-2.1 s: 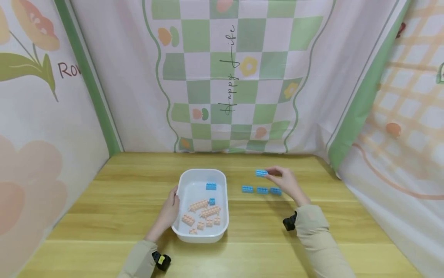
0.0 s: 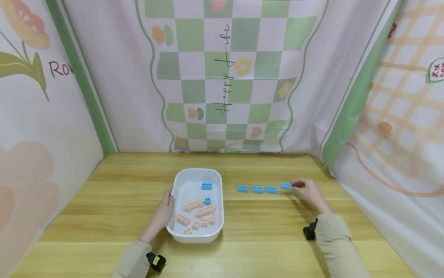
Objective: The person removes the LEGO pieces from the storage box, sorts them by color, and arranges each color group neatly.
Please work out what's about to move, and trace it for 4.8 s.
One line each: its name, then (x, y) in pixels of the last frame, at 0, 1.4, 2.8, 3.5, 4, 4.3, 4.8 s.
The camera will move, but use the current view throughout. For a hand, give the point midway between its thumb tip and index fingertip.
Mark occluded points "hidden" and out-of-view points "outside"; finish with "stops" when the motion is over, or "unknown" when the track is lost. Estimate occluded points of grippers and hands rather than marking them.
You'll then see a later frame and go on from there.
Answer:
right hand: (299, 186) (297, 191) (280, 172) (252, 169) (232, 170) (223, 171) (214, 175)

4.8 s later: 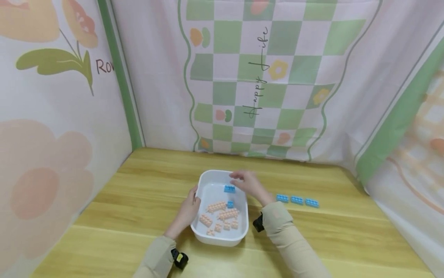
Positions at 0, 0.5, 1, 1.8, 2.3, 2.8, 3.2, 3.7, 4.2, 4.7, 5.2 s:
blue 2x4 LEGO brick: (230, 189) (230, 189) (228, 189) (227, 189) (226, 190) (224, 190) (222, 186) (228, 184) (240, 183) (260, 182) (284, 181)
right hand: (240, 179) (235, 182) (235, 186) (237, 189) (239, 190) (233, 189) (232, 185) (238, 185) (251, 183) (272, 183) (297, 182)

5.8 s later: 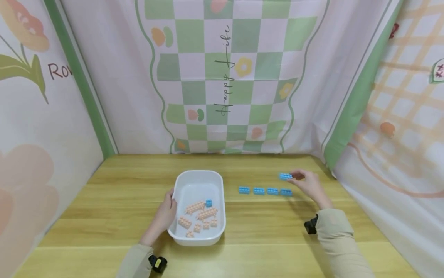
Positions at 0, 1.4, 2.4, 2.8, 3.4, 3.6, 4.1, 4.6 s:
blue 2x4 LEGO brick: (286, 177) (300, 193) stops
right hand: (298, 176) (312, 194) (312, 195) (311, 189) (278, 174) (266, 173) (238, 179) (220, 190)

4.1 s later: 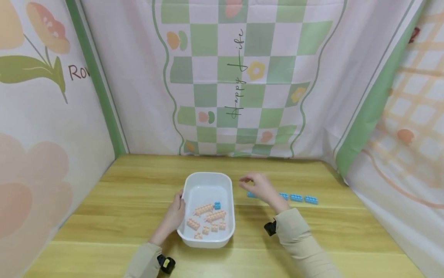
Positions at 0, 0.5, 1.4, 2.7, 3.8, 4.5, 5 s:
small blue square LEGO brick: (217, 205) (217, 205) (217, 206) (213, 200) (216, 192) (244, 185) (259, 185)
right hand: (248, 183) (229, 192) (224, 203) (222, 200) (225, 192) (253, 186) (268, 185)

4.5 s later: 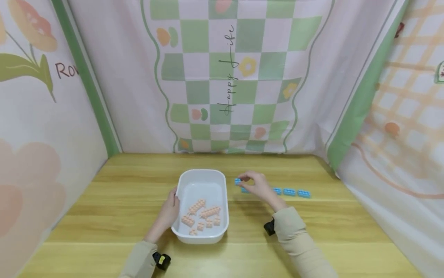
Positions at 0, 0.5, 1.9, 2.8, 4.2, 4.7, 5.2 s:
small blue square LEGO brick: (238, 181) (253, 181) (294, 184) (313, 190) (315, 195) stops
right hand: (246, 182) (261, 181) (304, 183) (322, 189) (324, 194) (324, 191) (312, 173)

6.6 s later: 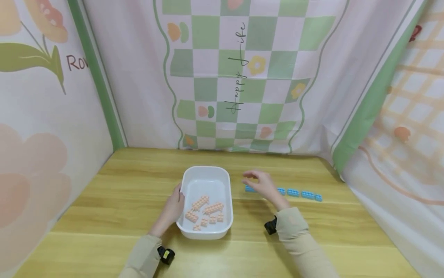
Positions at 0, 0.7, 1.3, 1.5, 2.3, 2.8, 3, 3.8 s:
long peach LEGO brick: (201, 203) (201, 203) (201, 203) (201, 203) (200, 203) (199, 201) (199, 199) (214, 188)
right hand: (252, 178) (224, 184) (215, 192) (212, 196) (214, 201) (213, 199) (213, 196) (228, 187)

